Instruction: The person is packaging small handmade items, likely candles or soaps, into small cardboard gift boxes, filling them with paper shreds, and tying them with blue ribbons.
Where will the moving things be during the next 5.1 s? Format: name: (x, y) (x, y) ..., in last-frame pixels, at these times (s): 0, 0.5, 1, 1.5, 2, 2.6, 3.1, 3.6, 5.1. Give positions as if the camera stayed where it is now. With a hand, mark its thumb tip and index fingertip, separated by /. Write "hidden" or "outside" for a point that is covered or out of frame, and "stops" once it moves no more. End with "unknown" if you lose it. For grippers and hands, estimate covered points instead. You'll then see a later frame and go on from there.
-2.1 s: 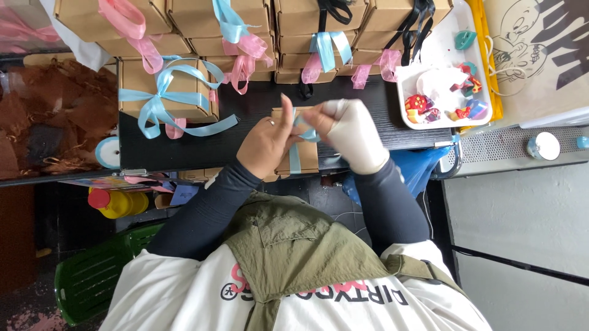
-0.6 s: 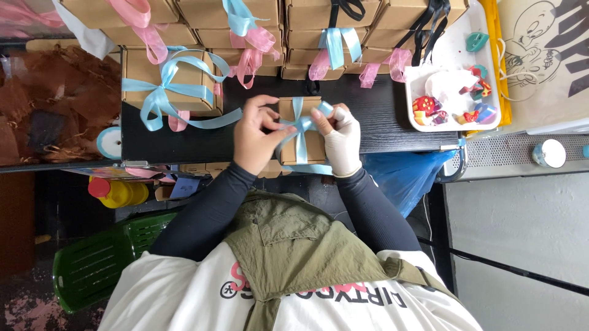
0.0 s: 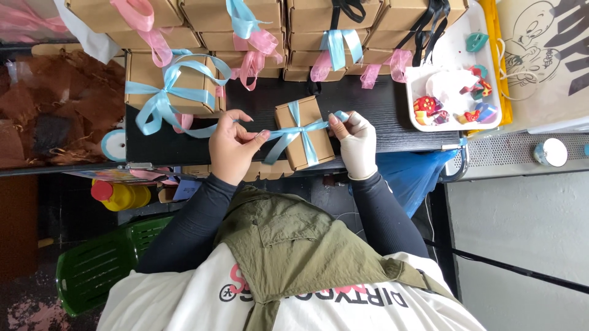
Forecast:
small closed cardboard gift box: (304, 133) (304, 134) (304, 134) (300, 133) (309, 126) (230, 111) (135, 75) (130, 70) (130, 70)
light blue satin ribbon: (302, 130) (302, 128) (302, 132) (295, 131) (307, 122) (228, 111) (129, 72) (120, 59) (120, 59)
left hand: (267, 132)/(247, 119) (269, 132)/(260, 128) (269, 132)/(260, 129) (212, 122)/(122, 118) (218, 105)/(121, 92) (217, 115)/(124, 99) (209, 121)/(106, 104) (205, 123)/(83, 115) (214, 172)/(192, 167)
right hand: (332, 118)/(332, 120) (358, 113)/(364, 92) (360, 110)/(356, 102) (283, 174)/(292, 129) (302, 162)/(334, 116) (254, 155)/(257, 90) (172, 115)/(152, 48) (207, 118)/(201, 74) (316, 173)/(313, 174)

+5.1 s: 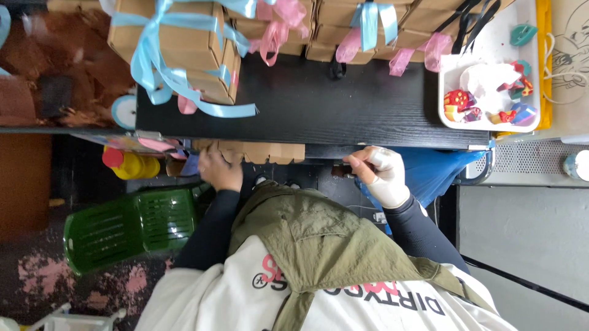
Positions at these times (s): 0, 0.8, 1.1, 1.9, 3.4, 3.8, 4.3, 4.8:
open cardboard box with lid flaps: (262, 153) (265, 152) (297, 168) (347, 101) (394, 95) stops
bunch of dark blue and white paper shreds: hidden hidden hidden hidden hidden (357, 173) (399, 175) (474, 177)
left hand: (235, 151)/(213, 145) (253, 140)/(230, 133) (266, 149)/(269, 154) (308, 109)/(293, 97) (351, 184)/(357, 163) (363, 192)/(360, 160) (356, 184)/(364, 172) (355, 183)/(359, 175)
right hand: (350, 160)/(346, 161) (347, 184)/(346, 179) (331, 182)/(322, 162) (435, 157)/(464, 144) (346, 185)/(345, 170) (356, 177)/(360, 171) (394, 174)/(394, 167) (476, 166)/(466, 162)

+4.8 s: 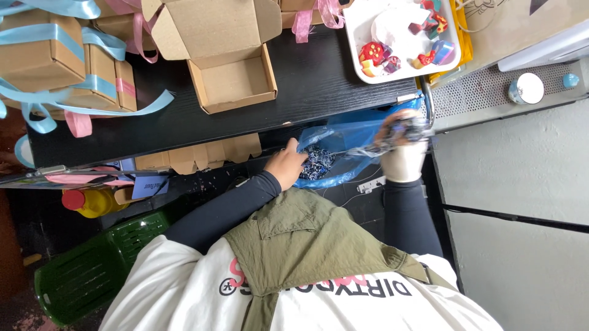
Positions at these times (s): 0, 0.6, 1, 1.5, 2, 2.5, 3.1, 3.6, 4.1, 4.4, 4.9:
bunch of dark blue and white paper shreds: (403, 132) (352, 138) (357, 136) (445, 109) (337, 144) (274, 136) (256, 128) (252, 122) (247, 115) (251, 107) (258, 94)
blue plastic bag: (348, 147) (368, 136) (358, 139) (348, 142) (355, 137) stops
left hand: (303, 166)/(306, 157) (312, 186)/(316, 146) (316, 163)/(311, 159) (301, 161)/(293, 158) (314, 163)/(317, 152) (264, 103)/(294, 90) (240, 127)/(251, 120) (235, 107)/(260, 94) (226, 84)/(248, 103) (281, 82)/(276, 77) (262, 138)/(248, 118)
right hand: (400, 121)/(394, 118) (348, 146)/(346, 127) (352, 130)/(354, 122) (448, 104)/(452, 91) (379, 167)/(334, 122) (283, 138)/(285, 116) (259, 107)/(245, 82) (230, 139)/(209, 111) (270, 137)/(272, 77) (267, 146)/(275, 108) (270, 134)/(274, 107)

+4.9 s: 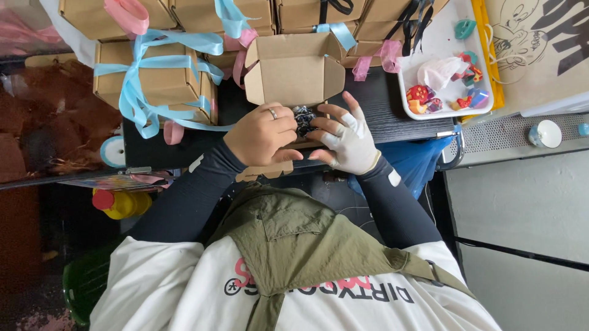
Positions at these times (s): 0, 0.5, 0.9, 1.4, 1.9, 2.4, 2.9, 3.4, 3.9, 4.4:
bunch of dark blue and white paper shreds: (303, 120) (291, 126) (295, 129) (291, 130) (285, 124) (291, 131) (302, 126) stops
white wiping tissue: (440, 73) (440, 73) (440, 73) (440, 73) (440, 73) (440, 73) (431, 84) (458, 59) hidden hidden
left hand: (303, 160)/(288, 140) (290, 167)/(285, 130) (295, 155)/(279, 139) (291, 157)/(274, 136) (285, 157)/(270, 144) (290, 161)/(277, 143) (290, 151)/(285, 127) (288, 155)/(273, 118) (290, 156)/(278, 120) (289, 157)/(282, 126)
right hand: (307, 157)/(311, 132) (304, 164)/(309, 126) (297, 166)/(304, 136) (296, 165)/(300, 127) (280, 179)/(278, 139) (301, 162)/(312, 135) (418, 90)/(424, 75) (447, 59)/(459, 49) (465, 96)/(478, 104) (444, 87)/(460, 73)

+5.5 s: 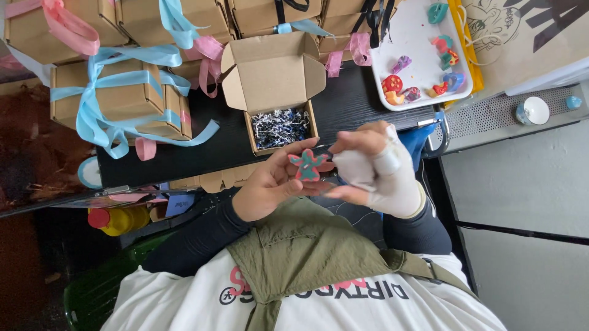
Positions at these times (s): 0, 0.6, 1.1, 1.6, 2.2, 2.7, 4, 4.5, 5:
white wiping tissue: (354, 169) (328, 181) (334, 176) (317, 193) (347, 162) (284, 200) hidden hidden hidden
pink and teal angel-shaped soap: (307, 165) (304, 183) (304, 184) (301, 185) (296, 191) (288, 156) (242, 144) (231, 138) (231, 136)
teal heart-shaped soap: (437, 13) (437, 13) (437, 13) (437, 13) (437, 13) (437, 13) (437, 13) (444, 16) (451, 9)
left hand: (299, 183)/(314, 141) (299, 195)/(303, 142) (315, 202)/(308, 159) (302, 194)/(305, 163) (300, 204)/(296, 160) (278, 173)/(315, 152) (251, 158)/(231, 131) (233, 154)/(220, 127) (230, 153)/(219, 136)
right hand: (330, 192)/(345, 140) (313, 204)/(307, 166) (318, 175)/(319, 167) (309, 195)/(316, 173) (361, 184)/(351, 144) (289, 190)/(283, 189) (437, 71)/(432, 57) (453, 22)/outside (439, 19)/outside

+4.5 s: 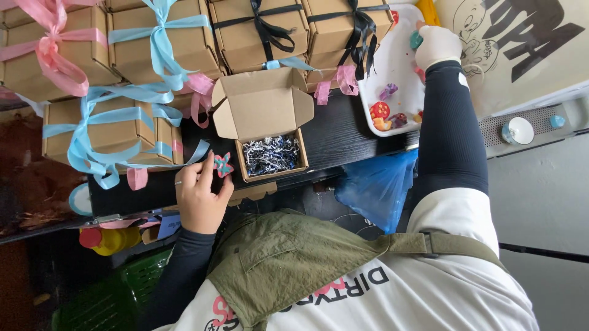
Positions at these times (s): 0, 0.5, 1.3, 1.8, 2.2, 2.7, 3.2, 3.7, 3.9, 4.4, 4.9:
white wiping tissue: hidden hidden (316, 187) (276, 176) (302, 194) (278, 178) (290, 189) (327, 191) (348, 159) (289, 205) (310, 162)
teal heart-shaped soap: (417, 40) (421, 38) (294, 166) (268, 163) (260, 179) (263, 180) (267, 181) (271, 182) (275, 183) (273, 183) (278, 189)
left hand: (225, 177)/(212, 153) (222, 178)/(211, 163) (292, 178)/(301, 152) (275, 184)/(279, 154) (273, 192)/(258, 151) (287, 196)/(258, 152) (289, 197)/(275, 157) (262, 190)/(286, 162) (269, 194)/(289, 163) (288, 196)/(272, 164) (286, 205)/(277, 175)
right hand: (426, 46)/(418, 21) (412, 46)/(440, 9) (307, 197)/(323, 148) (287, 186)/(277, 173) (321, 190)/(311, 180) (284, 199)/(286, 179) (287, 203)/(298, 208) (340, 194)/(353, 185) (354, 167)/(370, 173) (304, 207)/(314, 202) (330, 168)/(322, 148)

